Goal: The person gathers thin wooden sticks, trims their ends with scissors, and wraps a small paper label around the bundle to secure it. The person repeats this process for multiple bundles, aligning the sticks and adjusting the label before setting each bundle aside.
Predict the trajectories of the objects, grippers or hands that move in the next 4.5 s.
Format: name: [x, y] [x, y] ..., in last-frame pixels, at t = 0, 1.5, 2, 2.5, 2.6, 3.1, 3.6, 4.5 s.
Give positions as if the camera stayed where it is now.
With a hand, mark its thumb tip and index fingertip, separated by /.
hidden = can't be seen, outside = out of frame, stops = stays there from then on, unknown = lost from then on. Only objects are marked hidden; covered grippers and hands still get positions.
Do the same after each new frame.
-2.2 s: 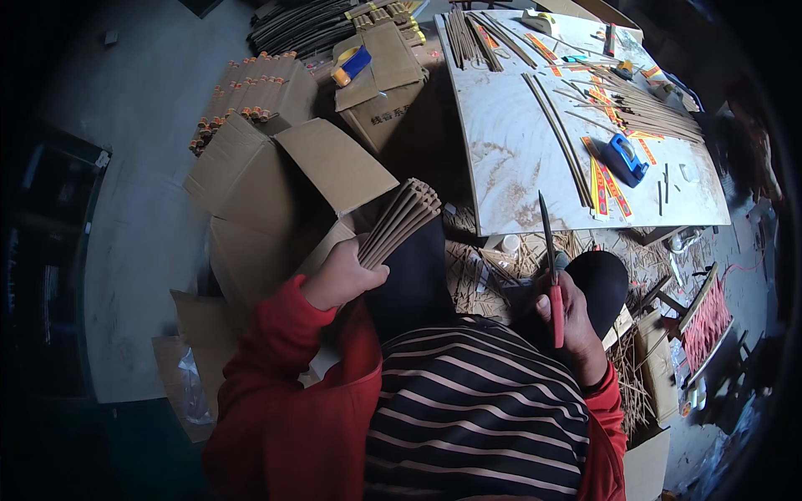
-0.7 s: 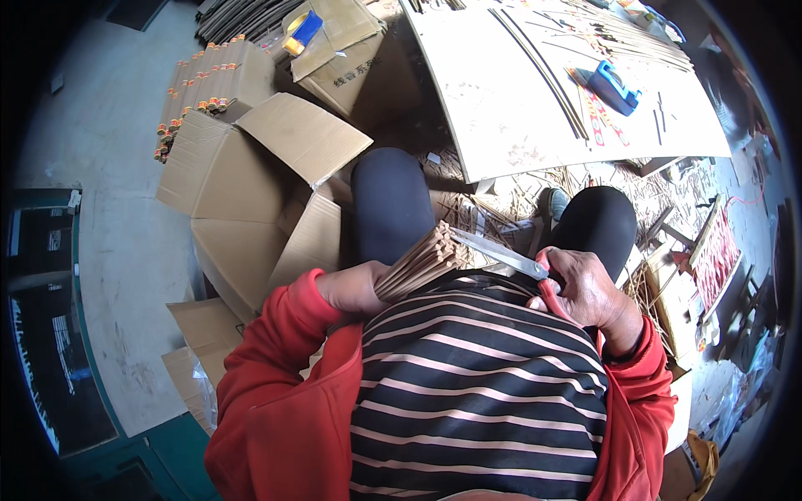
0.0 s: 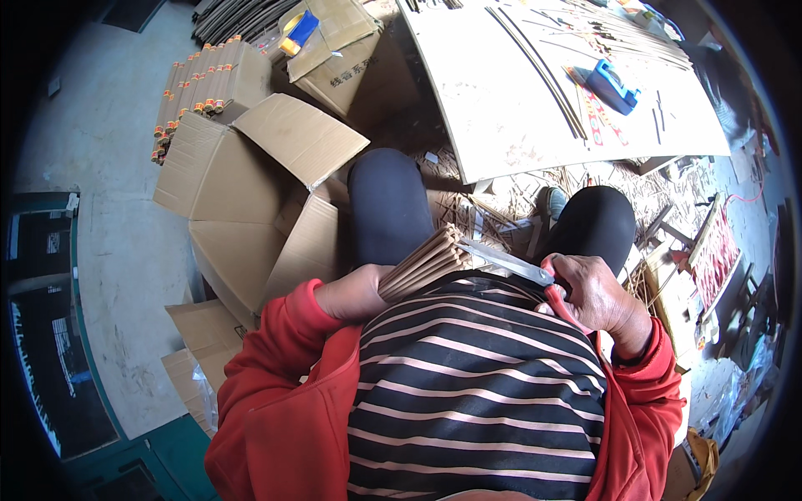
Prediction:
bundle of thin brown sticks: [396, 282] [385, 283] [384, 285] [384, 290] [386, 290] [391, 293] [392, 296] [393, 302]
red-handled scissors: [543, 278] [536, 266] [532, 267] [521, 264] [515, 264] [486, 259] [485, 256] [492, 262]
left hand: [415, 299]/[424, 284] [402, 305]/[404, 286] [400, 303]/[405, 287] [405, 316]/[417, 294] [405, 318]/[419, 295] [408, 323]/[427, 298] [402, 328]/[423, 312] [392, 336]/[419, 321]
right hand: [539, 301]/[553, 279] [529, 291]/[535, 270] [526, 289]/[542, 269] [517, 296]/[531, 254] [511, 299]/[524, 250] [486, 301]/[489, 246] [483, 299]/[491, 243] [500, 269]/[494, 253]

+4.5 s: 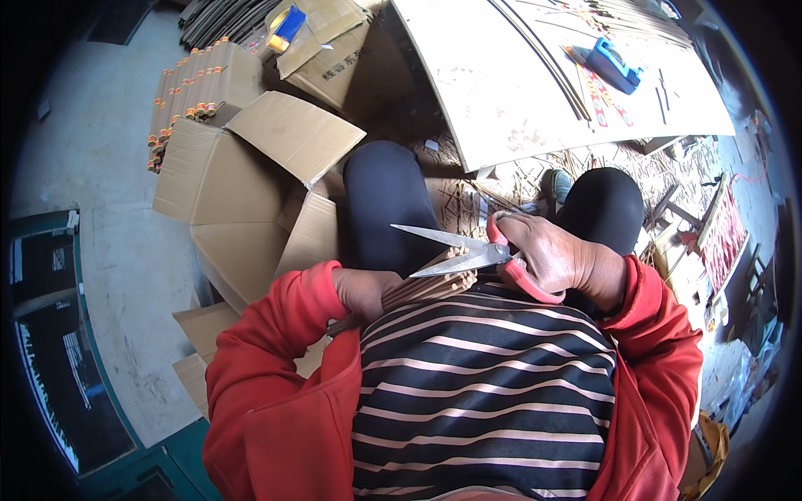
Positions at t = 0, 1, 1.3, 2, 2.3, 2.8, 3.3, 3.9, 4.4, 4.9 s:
bundle of thin brown sticks: [399, 297] [399, 294] [394, 293] [366, 261] [373, 252] [208, 55] [459, 10] [472, 22] [414, 31] [387, 25]
red-handled scissors: [499, 253] [508, 250] [515, 233] [533, 210] [552, 219] [624, 164] [619, 170] [597, 166] [553, 114] [500, 33]
left hand: [400, 332]/[426, 315] [388, 338]/[429, 305] [393, 333]/[428, 301] [368, 303]/[364, 287] [374, 293]/[370, 279] [281, 75]/[258, 60] [498, 23]/[489, 23] [505, 33]/[498, 42] [460, 26]/[442, 31] [430, 18]/[415, 29]
right hand: [507, 261]/[500, 244] [517, 257]/[518, 244] [513, 244]/[516, 235] [532, 221]/[536, 212] [536, 232]/[534, 223] [585, 175]/[593, 185] [590, 193]/[595, 198] [573, 196]/[578, 194] [552, 136]/[561, 126] [494, 91]/[487, 60]

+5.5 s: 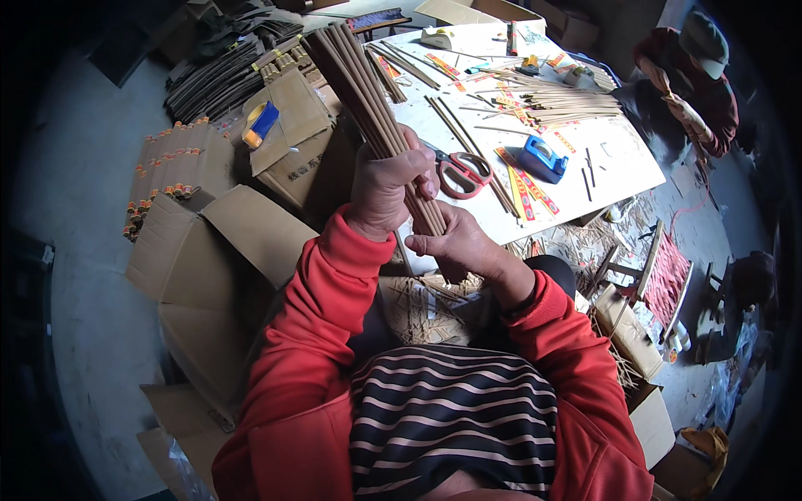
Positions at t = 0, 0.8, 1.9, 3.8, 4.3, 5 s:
bundle of thin brown sticks: [390, 148] [409, 164] [466, 125] [402, 184] [407, 178] [433, 185]
red and yellow paper label: hidden hidden hidden hidden [512, 171] [488, 224]
left hand: [428, 152]/[415, 155] [446, 184]/[438, 194] [478, 179]/[450, 148] [430, 203]/[421, 204] [433, 202]/[426, 201] [462, 208]/[450, 196]
right hand: [408, 246]/[413, 222] [415, 253]/[421, 202] [425, 119]/[438, 120] [532, 173]/[533, 173] [518, 176]/[525, 176] [502, 229]/[500, 233]

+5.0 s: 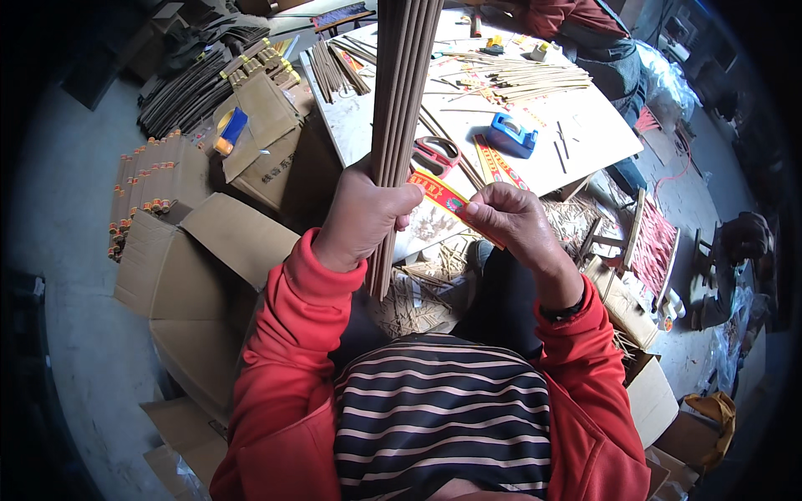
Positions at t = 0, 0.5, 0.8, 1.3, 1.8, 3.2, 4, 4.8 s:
bundle of thin brown sticks: [391, 169] [403, 201] [410, 247] [420, 256] [418, 263] [421, 259] [436, 273] [443, 281]
red and yellow paper label: [454, 203] [466, 232] [422, 270] [419, 276] [424, 279] [422, 274] [428, 293] [432, 297]
left hand: [423, 189]/[410, 179] [424, 244]/[414, 236] [419, 289]/[421, 274] [427, 302]/[429, 290] [417, 273]/[433, 284] [404, 260]/[423, 281] [411, 270]/[418, 228] [418, 270]/[445, 294]
right hand: [468, 206]/[468, 211] [460, 228]/[457, 234] [418, 266]/[425, 269] [418, 276]/[434, 281] [421, 275]/[434, 282] [422, 283]/[437, 283] [436, 297]/[416, 278] [436, 309]/[410, 225]

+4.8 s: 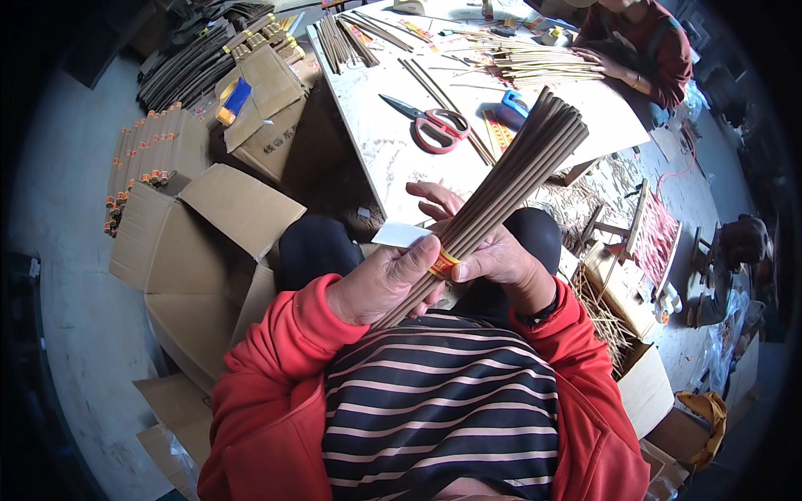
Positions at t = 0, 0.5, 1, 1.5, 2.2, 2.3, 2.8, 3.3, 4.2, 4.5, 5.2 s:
bundle of thin brown sticks: [456, 245] [451, 210] [454, 210] [453, 208] [449, 190] [448, 188] [452, 173] [445, 154] [394, 108] [390, 113] [394, 116]
red and yellow paper label: [444, 262] [430, 216] [423, 219] [430, 228] [439, 203] [439, 203] [441, 195] [438, 175] [394, 133] stops
left hand: [432, 230]/[457, 260] [427, 203]/[444, 237] [430, 224]/[437, 194] [441, 247]/[435, 186] [434, 228]/[431, 169] [436, 227]/[430, 164] [434, 213]/[444, 150] [432, 175]/[446, 171] [383, 127]/[402, 131] [379, 131]/[400, 138] [384, 127]/[400, 141]
right hand: [448, 273]/[422, 188] [440, 213]/[440, 205] [447, 212]/[445, 196] [447, 214]/[445, 197] [441, 208]/[443, 185] [445, 205]/[442, 178] [453, 201]/[450, 164] [448, 188]/[452, 166] [523, 127]/[533, 127] [524, 128]/[525, 130] [531, 137]/[531, 142]

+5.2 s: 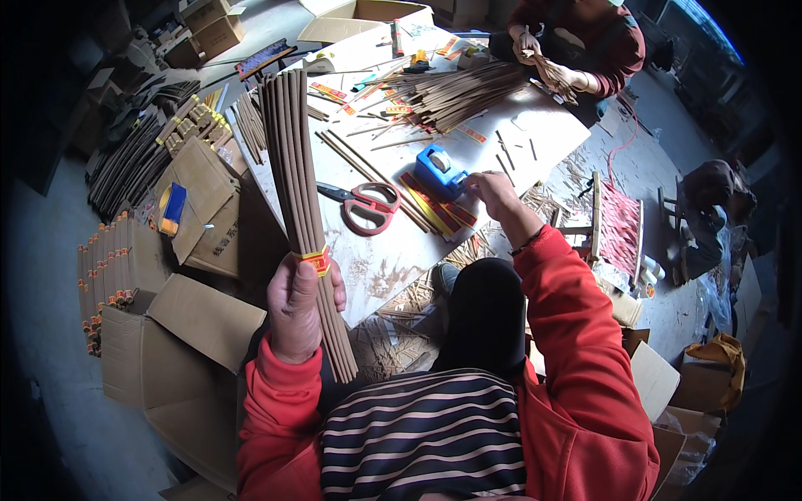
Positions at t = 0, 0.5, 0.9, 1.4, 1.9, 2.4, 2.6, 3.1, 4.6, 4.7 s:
bundle of thin brown sticks: [309, 240] [316, 243] [324, 260] [346, 277] [350, 269] [351, 268] [351, 273] [345, 292] [289, 229] [290, 224]
red and yellow paper label: [315, 263] [320, 260] [326, 276] [344, 293] [347, 285] [349, 285] [349, 291] [347, 313] [315, 251] [317, 250]
small piece of clear tape: [466, 182] [480, 179] [344, 274] [349, 301] hidden hidden hidden hidden hidden hidden
left hand: [301, 262]/[325, 260] [313, 260]/[332, 262] [347, 286]/[346, 267] [371, 302]/[359, 274] [371, 297]/[351, 270] [367, 297]/[345, 269] [371, 306]/[359, 275] [324, 314]/[368, 292] [303, 202]/[294, 203] [304, 193]/[295, 196]
right hand: [467, 180]/[468, 185] [478, 173]/[478, 177] [365, 293]/[363, 291] [358, 310]/[360, 305] [356, 299]/[367, 285] [354, 299]/[373, 277] [350, 309]/[357, 265] [352, 327]/[356, 291] outside outside

